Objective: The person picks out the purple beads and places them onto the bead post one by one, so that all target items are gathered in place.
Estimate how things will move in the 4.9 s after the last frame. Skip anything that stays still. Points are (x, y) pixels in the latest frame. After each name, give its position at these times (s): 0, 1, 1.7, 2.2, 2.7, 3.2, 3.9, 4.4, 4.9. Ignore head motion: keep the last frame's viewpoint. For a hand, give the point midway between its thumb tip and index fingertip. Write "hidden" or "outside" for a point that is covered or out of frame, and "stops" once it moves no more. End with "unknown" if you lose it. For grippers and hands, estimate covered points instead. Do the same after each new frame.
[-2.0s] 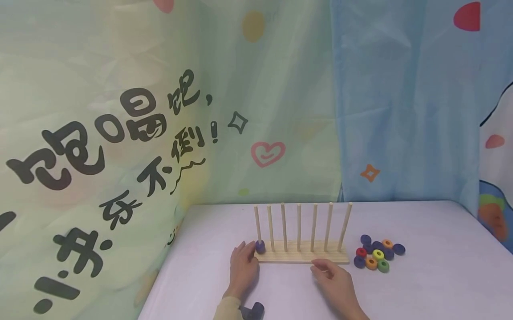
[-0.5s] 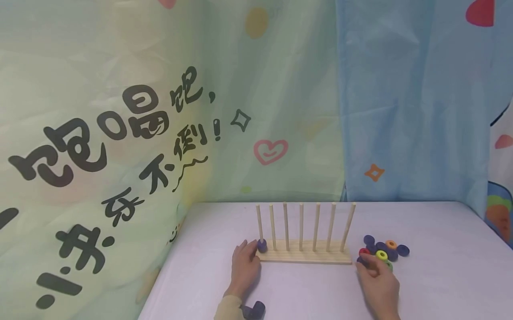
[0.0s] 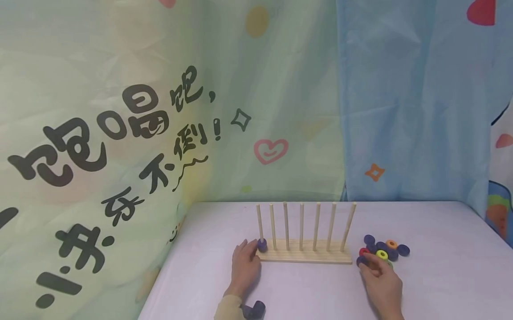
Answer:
purple ring bead: (361, 260) (352, 268) (348, 269) (349, 266) (344, 265) (335, 266) (323, 269) (316, 271) (308, 273)
right hand: (367, 256) (356, 264) (349, 265) (350, 264) (346, 262) (337, 262) (327, 265) (319, 267) (312, 269)

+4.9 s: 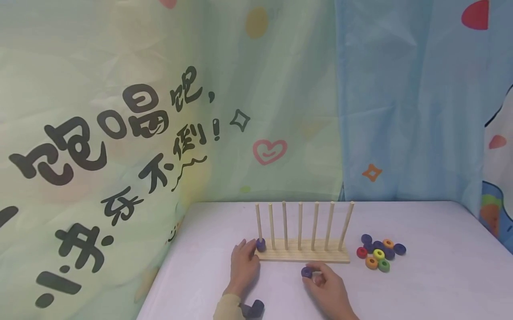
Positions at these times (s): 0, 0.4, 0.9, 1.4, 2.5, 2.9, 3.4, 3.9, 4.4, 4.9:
purple ring bead: (307, 272) (300, 270) (291, 264) (286, 259) (270, 239) (262, 233) (257, 219) (260, 212) (261, 204) (259, 202)
right hand: (310, 269) (304, 267) (295, 261) (290, 255) (274, 236) (266, 230) (261, 218) (264, 211) (266, 203) (262, 200)

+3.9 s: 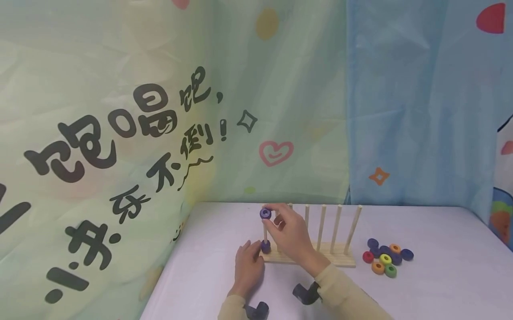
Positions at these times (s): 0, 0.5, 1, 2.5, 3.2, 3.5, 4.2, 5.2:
purple ring bead: (265, 213) (267, 206) (264, 203) (266, 239) stops
right hand: (271, 212) (272, 204) (269, 202) (287, 224) (306, 245) (314, 252) (339, 254) (362, 255)

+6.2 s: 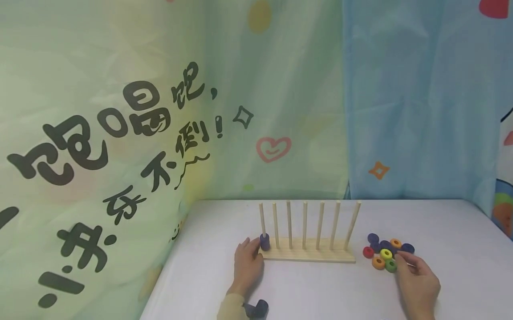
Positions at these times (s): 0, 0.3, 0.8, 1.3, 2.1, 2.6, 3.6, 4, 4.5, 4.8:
purple ring bead: (397, 252) (397, 252) (397, 252) (397, 252) (397, 253) (398, 254) (397, 257) (382, 258) (365, 261) (357, 263)
right hand: (401, 251) (405, 251) (407, 250) (409, 252) (404, 249) (404, 250) (401, 251) (385, 254) (366, 257) (359, 259)

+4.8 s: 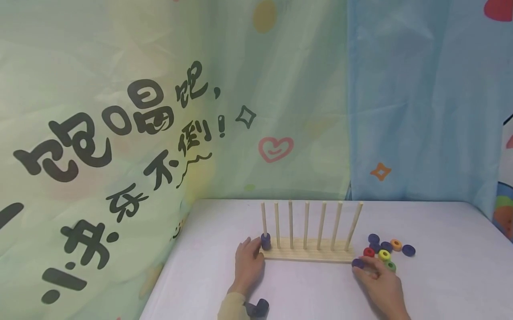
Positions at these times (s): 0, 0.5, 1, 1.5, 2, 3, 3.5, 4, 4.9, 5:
purple ring bead: (358, 264) (348, 266) (338, 267) (331, 269) (318, 269) (301, 259) (300, 243) (291, 235) (284, 223) (282, 219)
right hand: (359, 259) (349, 262) (340, 263) (333, 265) (321, 265) (304, 256) (302, 240) (294, 233) (288, 221) (286, 219)

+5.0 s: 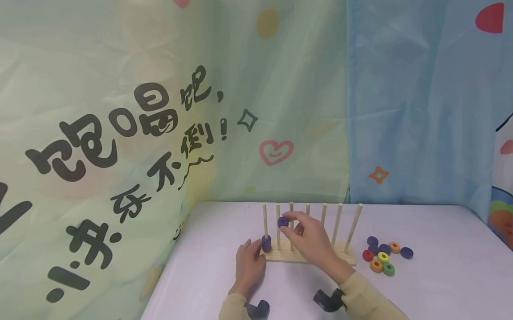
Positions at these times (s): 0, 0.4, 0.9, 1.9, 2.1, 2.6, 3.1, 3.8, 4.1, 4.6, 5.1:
purple ring bead: (283, 221) (278, 215) (270, 205) (265, 207) (266, 234) stops
right hand: (287, 220) (283, 213) (275, 203) (269, 201) (270, 201) (274, 203) (288, 224) (302, 242) (311, 247) (325, 251) (342, 251)

